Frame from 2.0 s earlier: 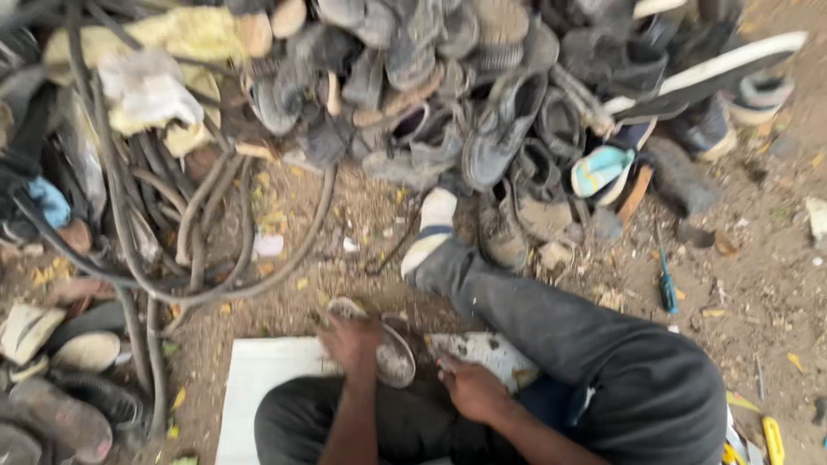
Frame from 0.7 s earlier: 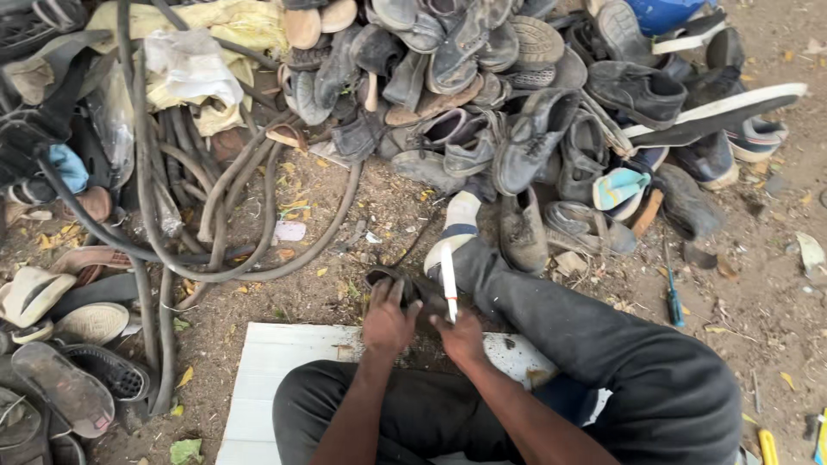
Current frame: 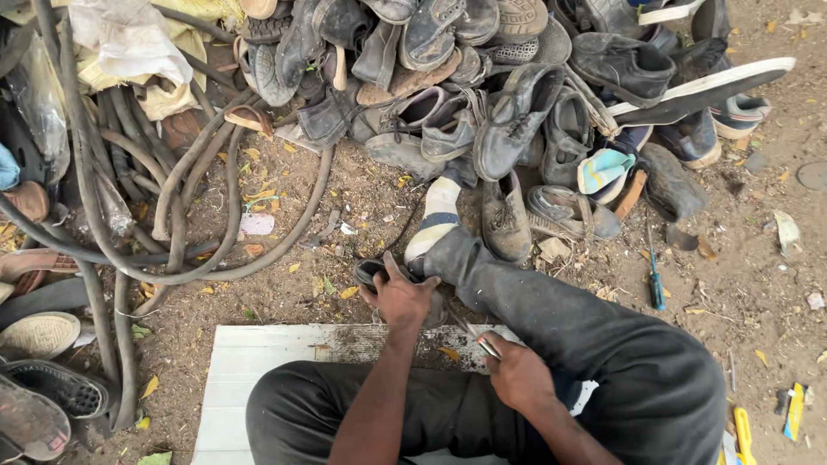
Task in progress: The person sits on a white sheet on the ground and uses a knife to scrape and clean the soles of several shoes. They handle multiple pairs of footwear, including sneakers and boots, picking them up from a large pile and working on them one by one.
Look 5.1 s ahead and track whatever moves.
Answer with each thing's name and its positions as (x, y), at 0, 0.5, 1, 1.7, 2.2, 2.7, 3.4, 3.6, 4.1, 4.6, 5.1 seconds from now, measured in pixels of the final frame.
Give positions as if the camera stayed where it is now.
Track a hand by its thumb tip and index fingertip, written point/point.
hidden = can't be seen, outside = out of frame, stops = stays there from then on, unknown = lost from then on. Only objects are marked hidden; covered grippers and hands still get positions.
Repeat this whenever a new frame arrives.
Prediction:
knife: (476, 337) (465, 333) (458, 357) (439, 374) (435, 351) (435, 335) (436, 310) (429, 311) (417, 331) (416, 328) (433, 314)
worn dark gray shoe: (392, 283) (393, 289) (388, 290) (388, 285) (377, 281) (363, 285) (362, 293) (361, 293) (364, 293) (361, 290) (397, 301)
left hand: (435, 281)/(382, 255) (417, 289)/(397, 264) (416, 287)/(402, 263) (414, 271)/(401, 259) (385, 258)/(369, 255) (410, 314)/(419, 280) (409, 282)/(405, 275) (411, 280)/(406, 274) (414, 273)/(406, 272) (400, 291)/(385, 295) (412, 280)/(403, 295)
right hand: (484, 359)/(484, 334) (477, 349)/(470, 328) (466, 372)/(462, 355) (437, 382)/(435, 367) (445, 378)/(446, 361) (446, 359)/(448, 349) (442, 323)/(441, 308) (439, 328)/(436, 319) (427, 355)/(425, 341) (427, 348)/(424, 335) (439, 332)/(440, 318)

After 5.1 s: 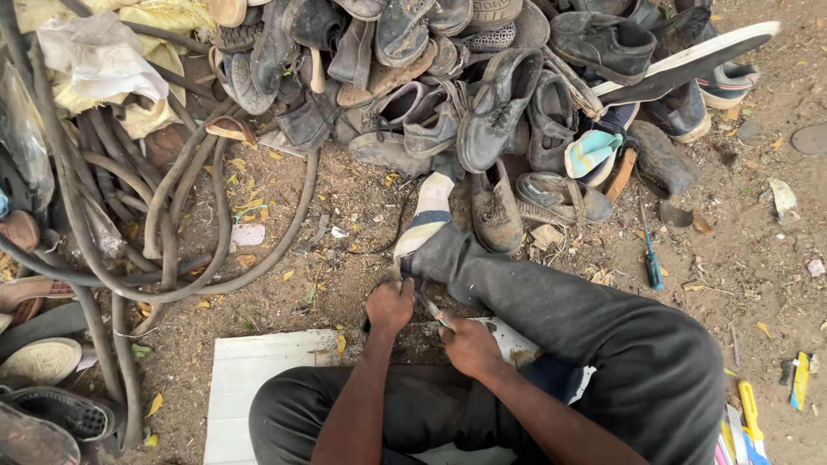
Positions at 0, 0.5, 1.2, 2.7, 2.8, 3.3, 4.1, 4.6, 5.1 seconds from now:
knife: (433, 310) (417, 321) (429, 331) (441, 369) (448, 360) (442, 368) (420, 288) (429, 287) (691, 204)
worn dark gray shoe: (395, 300) (398, 311) (395, 298) (418, 300) (422, 301) (427, 305) (405, 308) (414, 306) (420, 309)
left hand: (409, 278)/(402, 293) (398, 278)/(399, 297) (405, 300)/(381, 290) (424, 315)/(417, 304) (429, 315)/(422, 304) (423, 306)/(418, 301) (396, 324)/(380, 314) (403, 323)/(383, 317) (414, 376)/(401, 318)
right hand: (440, 327)/(440, 313) (423, 345)/(424, 336) (440, 356)/(439, 337) (449, 396)/(447, 363) (454, 392)/(451, 367) (443, 392)/(447, 367) (426, 320)/(446, 303) (444, 328)/(453, 324) (668, 224)/(659, 233)

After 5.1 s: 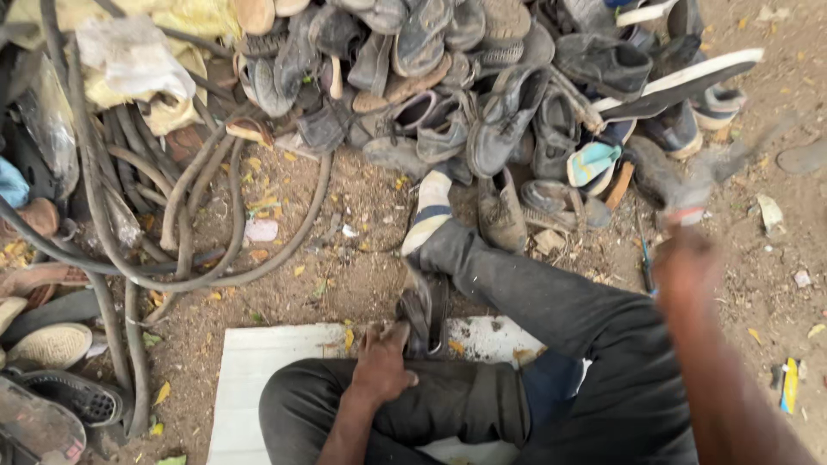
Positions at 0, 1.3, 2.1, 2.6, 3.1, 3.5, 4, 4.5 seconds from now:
knife: (685, 214) (463, 315) (440, 312) (425, 304) (428, 328) (436, 320) (422, 296) (416, 336)
worn dark gray shoe: (424, 310) (399, 276) (396, 276) (396, 279) (404, 277) (391, 283) (394, 285) (386, 284)
gray shoe upper scrap: (737, 152) (761, 148) stops
left hand: (416, 375)/(405, 318) (437, 292)/(434, 284) (412, 278)/(408, 273) (392, 271)/(387, 262) (389, 265)/(385, 257) (417, 292)/(405, 293) (404, 286)/(405, 289) (375, 285)/(374, 279)
right hand: (664, 233)/(655, 241) (475, 333)/(471, 323) (441, 322)/(444, 323) (430, 326)/(430, 333) (428, 336)/(428, 330) (437, 333)/(440, 329) (429, 313)/(431, 316) (415, 335)/(415, 331)

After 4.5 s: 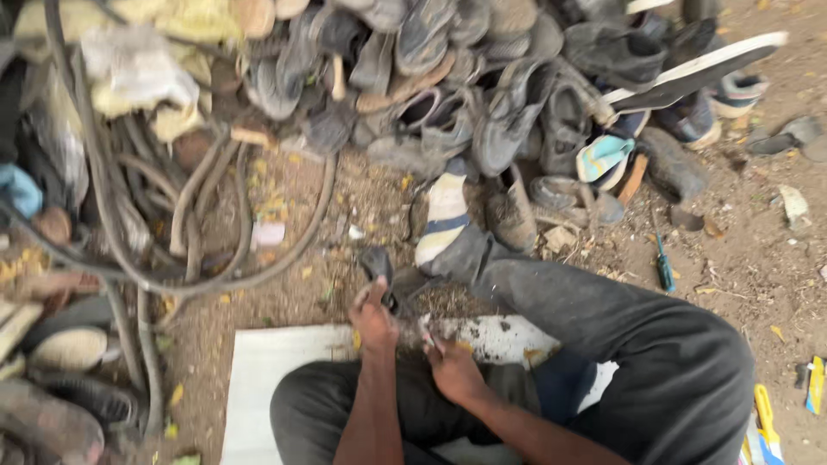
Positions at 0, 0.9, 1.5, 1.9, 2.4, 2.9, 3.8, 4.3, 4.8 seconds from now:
knife: (425, 336) (360, 333) (434, 329) (444, 323) (533, 185) (595, 223) (448, 286) (444, 302) (432, 302)
worn dark gray shoe: (394, 284) (386, 297) (387, 252) (381, 294) hidden hidden hidden hidden hidden
dusty brown shoe with purple lining: (512, 211) (512, 211) (512, 211) (512, 211) (506, 209) (523, 243) (416, 279) (427, 287) (429, 284)
left hand: (383, 285)/(382, 280) (233, 345)/(253, 329) (414, 255)/(401, 231) (352, 294)/(348, 307) (250, 360)/(243, 355) (390, 321)/(381, 307) (411, 298)/(404, 272) (408, 304)/(404, 294) (417, 313)/(418, 303)
right hand: (424, 335)/(424, 331) (375, 350)/(380, 347) (457, 363)/(458, 348) (457, 350)/(462, 344) (518, 228)/(537, 234) (556, 258)/(564, 247) (463, 323)/(468, 312) (460, 330)/(467, 321) (447, 325)/(447, 320)

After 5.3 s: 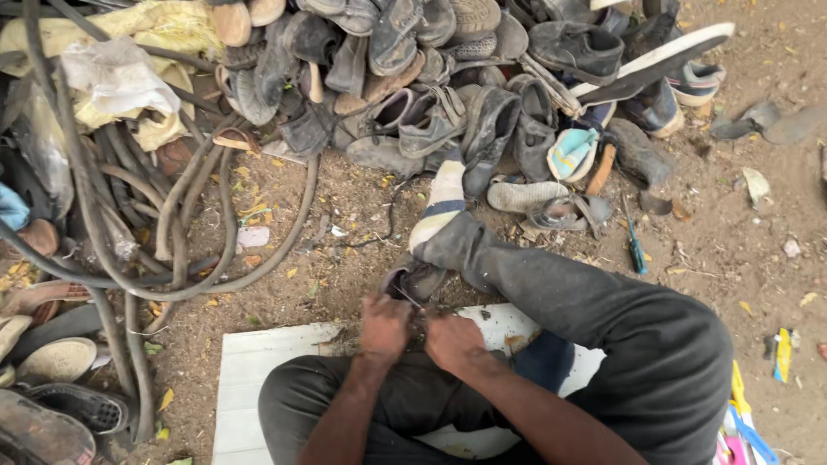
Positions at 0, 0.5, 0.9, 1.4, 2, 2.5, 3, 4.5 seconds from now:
knife: (413, 302) (420, 324) (419, 320) (424, 361) (422, 351) (417, 352) (461, 360) (438, 306)
dusty brown shoe with purple lining: (413, 284) (408, 285) (409, 285) (422, 291) (433, 293) (436, 294) (411, 304) (387, 289)
left hand: (405, 316)/(408, 309) (401, 310)/(401, 305) (405, 310)/(403, 305) (415, 313)/(417, 308) (425, 310)/(427, 307) (415, 319)/(424, 303) (425, 334)/(430, 332) (418, 299)/(410, 282)
right hand: (437, 336)/(436, 317) (427, 338)/(427, 325) (420, 330)/(419, 341) (423, 368)/(423, 367) (421, 364)/(412, 366) (411, 365)/(412, 372) (454, 368)/(453, 366) (436, 315)/(438, 312)

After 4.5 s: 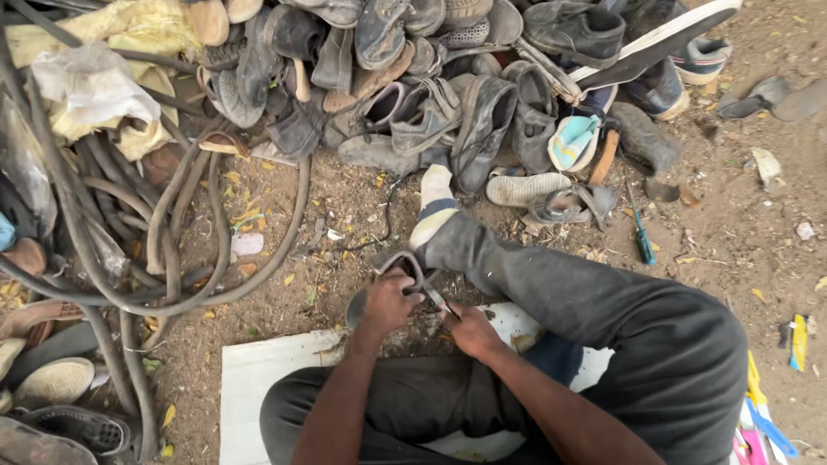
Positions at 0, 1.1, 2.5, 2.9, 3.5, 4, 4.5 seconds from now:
knife: (441, 304) (416, 325) (453, 387) (476, 344) (450, 348) (466, 349) (467, 306)
dusty brown shoe with purple lining: (388, 291) (392, 276) (412, 283) (409, 270) (433, 285) (441, 289) (424, 287)
left hand: (420, 298)/(411, 282) (403, 291)/(401, 284) (433, 349)/(389, 294) (428, 289)/(390, 292) (436, 296)/(424, 313) (436, 299)/(434, 318) (415, 289)/(394, 252)
right hand: (439, 313)/(441, 310) (412, 338)/(415, 336) (475, 414)/(472, 413) (493, 383)/(487, 367) (445, 381)/(454, 364) (461, 379)/(476, 356) (477, 333)/(479, 326)

